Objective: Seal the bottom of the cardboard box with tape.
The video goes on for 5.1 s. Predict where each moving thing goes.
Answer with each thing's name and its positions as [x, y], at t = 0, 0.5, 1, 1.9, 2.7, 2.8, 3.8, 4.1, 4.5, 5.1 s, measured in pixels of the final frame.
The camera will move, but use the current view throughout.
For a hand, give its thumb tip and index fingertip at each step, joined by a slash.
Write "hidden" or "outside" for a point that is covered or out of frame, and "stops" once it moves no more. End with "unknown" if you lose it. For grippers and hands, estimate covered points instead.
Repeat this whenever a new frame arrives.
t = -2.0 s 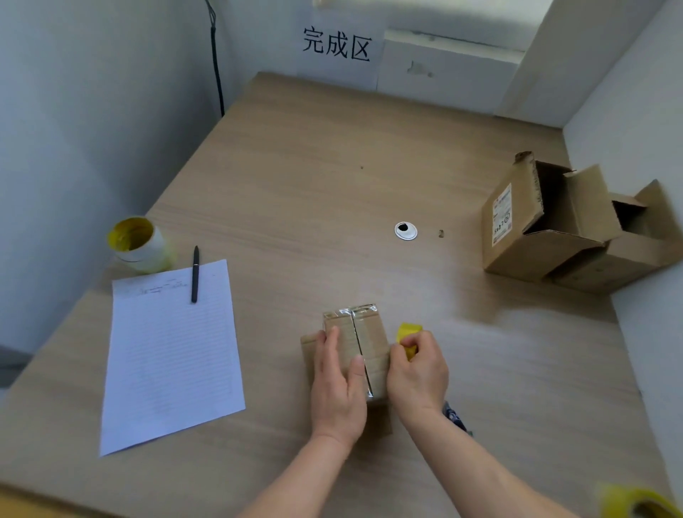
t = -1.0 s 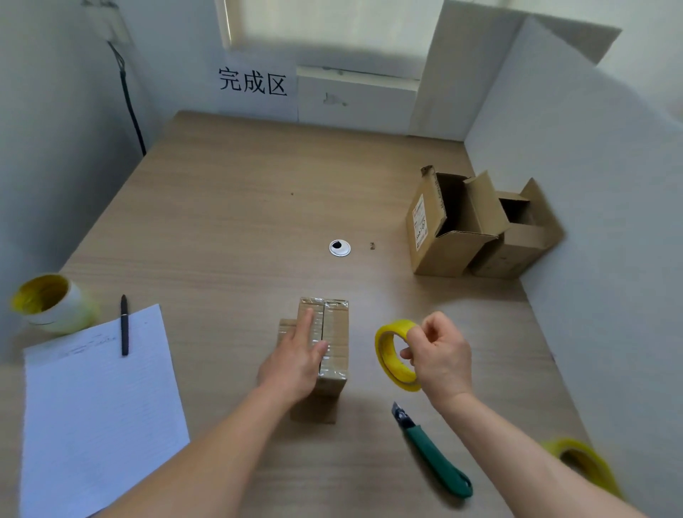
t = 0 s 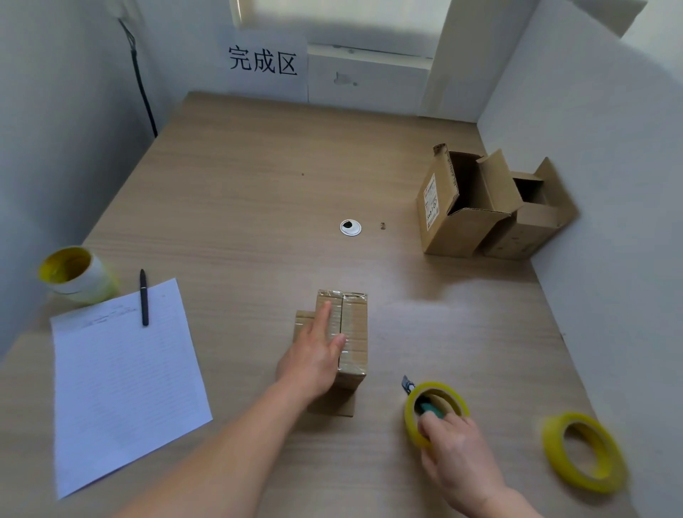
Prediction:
small cardboard box marked 14#: [338, 340] [337, 344] [334, 337] [324, 338] [340, 341] [343, 345] [345, 340] [343, 277] [344, 273] [345, 261]
left hand: [340, 330]/[326, 299] [342, 342]/[322, 307] [339, 323]/[321, 287] [336, 346]/[321, 311] [336, 375]/[314, 314] [332, 379]/[317, 316] [324, 342]/[321, 327] [314, 288]/[322, 275] [333, 283]/[330, 285] [316, 279]/[323, 271]
right hand: [431, 468]/[428, 436] [354, 298]/[359, 292] [354, 291]/[345, 308] [352, 292]/[363, 280] [338, 383]/[346, 320] [343, 387]/[347, 322] [363, 325]/[356, 340] [383, 263]/[353, 278] [354, 275]/[361, 292] [383, 267]/[374, 273]

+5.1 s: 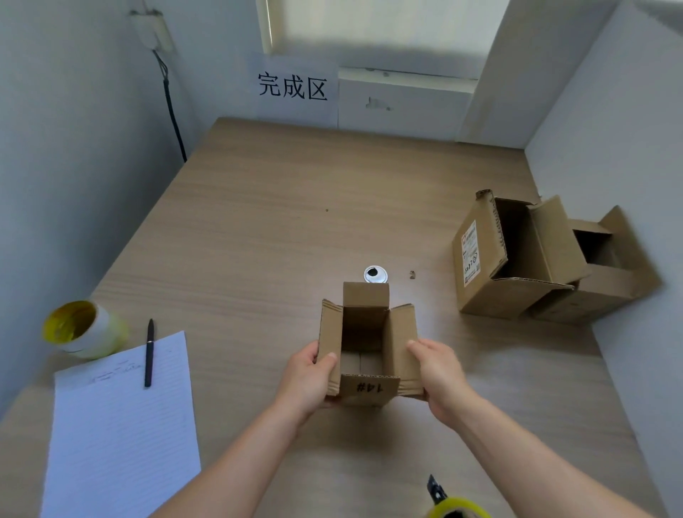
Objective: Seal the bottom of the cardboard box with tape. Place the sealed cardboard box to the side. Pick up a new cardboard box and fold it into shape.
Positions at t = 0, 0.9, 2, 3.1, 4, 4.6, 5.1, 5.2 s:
small cardboard box marked 14#: [366, 350] [430, 254] [447, 262] stops
left hand: [333, 354]/[341, 343] [406, 266]/[411, 264] [313, 412]/[294, 376] unknown
right hand: [411, 343]/[400, 351] [449, 277]/[462, 280] [374, 390]/[376, 356] unknown

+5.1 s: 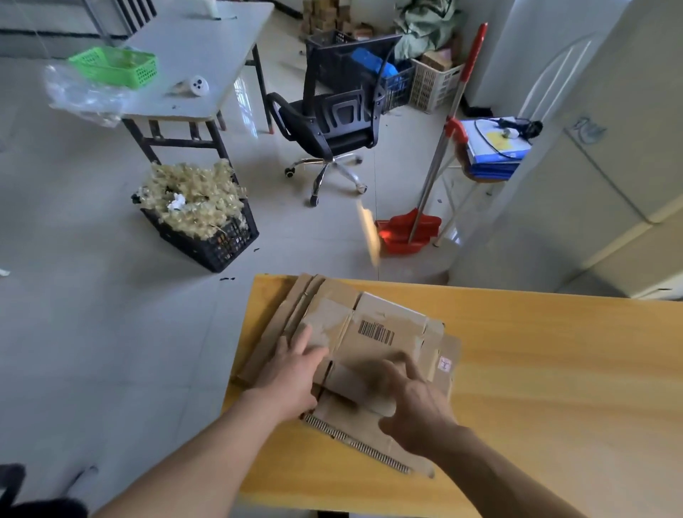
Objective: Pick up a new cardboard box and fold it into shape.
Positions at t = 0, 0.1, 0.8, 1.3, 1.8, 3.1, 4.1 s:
small cardboard box with barcode and torn patches: [376, 347] [376, 349] [417, 315] [481, 369] [656, 384] outside outside
left hand: [310, 393]/[326, 349] [312, 391]/[325, 353] [379, 299]/[368, 299] [456, 332]/[440, 354] [633, 329]/[626, 335] outside outside
right hand: [389, 418]/[379, 362] [386, 420]/[375, 364] [481, 323]/[471, 302] [546, 383]/[563, 347] outside outside outside

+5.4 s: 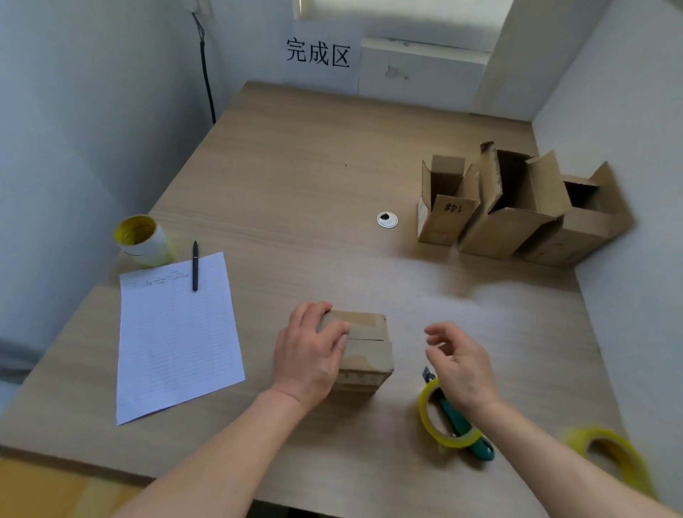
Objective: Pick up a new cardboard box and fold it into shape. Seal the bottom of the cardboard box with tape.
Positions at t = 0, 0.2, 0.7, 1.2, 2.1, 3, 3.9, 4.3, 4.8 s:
yellow tape roll: [451, 412] [450, 412] [459, 352] [381, 329] [379, 321] [360, 309] [355, 332] [343, 333] [343, 327]
small cardboard box with barcode and torn patches: [354, 349] [356, 349] [361, 351] [362, 354] [352, 365] stops
left hand: [341, 336]/[342, 332] [345, 333]/[345, 330] [347, 335]/[345, 336] [328, 323]/[342, 323] [356, 287]/[361, 289] [297, 302]/[306, 307] [294, 336]/[296, 340] [303, 341]/[307, 342] [312, 332]/[320, 319]
right hand: [426, 347]/[423, 338] [456, 428]/[452, 417] [462, 379]/[467, 375] [389, 327]/[397, 332] [368, 323]/[388, 313] [376, 310]/[383, 307] [368, 331]/[369, 314] [358, 336]/[365, 330] [353, 335]/[369, 332]

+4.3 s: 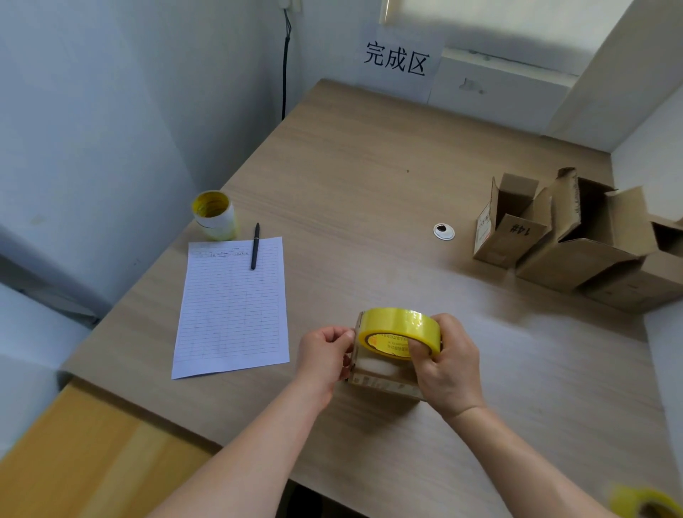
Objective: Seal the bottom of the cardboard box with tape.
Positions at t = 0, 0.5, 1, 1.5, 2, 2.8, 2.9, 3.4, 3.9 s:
yellow tape roll: [399, 333] [400, 327] [486, 342] [499, 361] [493, 369] [460, 393] [458, 398] [426, 415] [414, 403]
small cardboard box with barcode and torn patches: [386, 371] [388, 366] [403, 355] [404, 354] [405, 358] [388, 369] [384, 351] [398, 328] [396, 323]
left hand: [353, 333]/[358, 335] [364, 326]/[372, 316] [368, 326]/[383, 313] [370, 326]/[386, 313] [443, 384]/[412, 311] [437, 414]/[456, 360] [424, 399]/[450, 360] [406, 379]/[423, 359] [405, 341]/[416, 333]
right hand: [414, 339]/[424, 334] [409, 337]/[426, 337] [499, 305]/[501, 327] [490, 331]/[515, 349] [483, 334]/[473, 316] [459, 369]/[452, 353] [460, 379]/[450, 357] [431, 404]/[446, 331] [438, 381]/[426, 337]

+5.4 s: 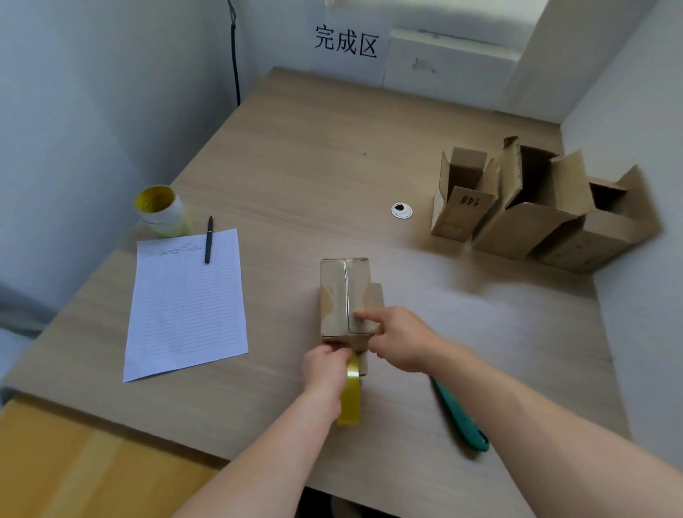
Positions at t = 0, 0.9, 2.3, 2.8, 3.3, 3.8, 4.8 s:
yellow tape roll: [348, 391] [351, 389] [377, 376] [389, 379] [405, 395] [398, 405] [384, 314]
small cardboard box with barcode and torn patches: [348, 304] [337, 293] [337, 293] [337, 293] [337, 293] [337, 293] [331, 289]
green utility knife: [459, 413] [402, 366] [459, 394] stops
left hand: [355, 350]/[354, 356] [350, 346]/[353, 354] [378, 345]/[389, 341] [378, 353]/[391, 337] [385, 368]/[380, 345] [367, 358]/[365, 368] [304, 319]/[306, 327]
right hand: [377, 337]/[355, 310] [402, 372]/[387, 353] [371, 367]/[369, 334] [384, 355]/[380, 346] [378, 361]/[375, 363] [374, 379]/[360, 365] [370, 309]/[357, 283]

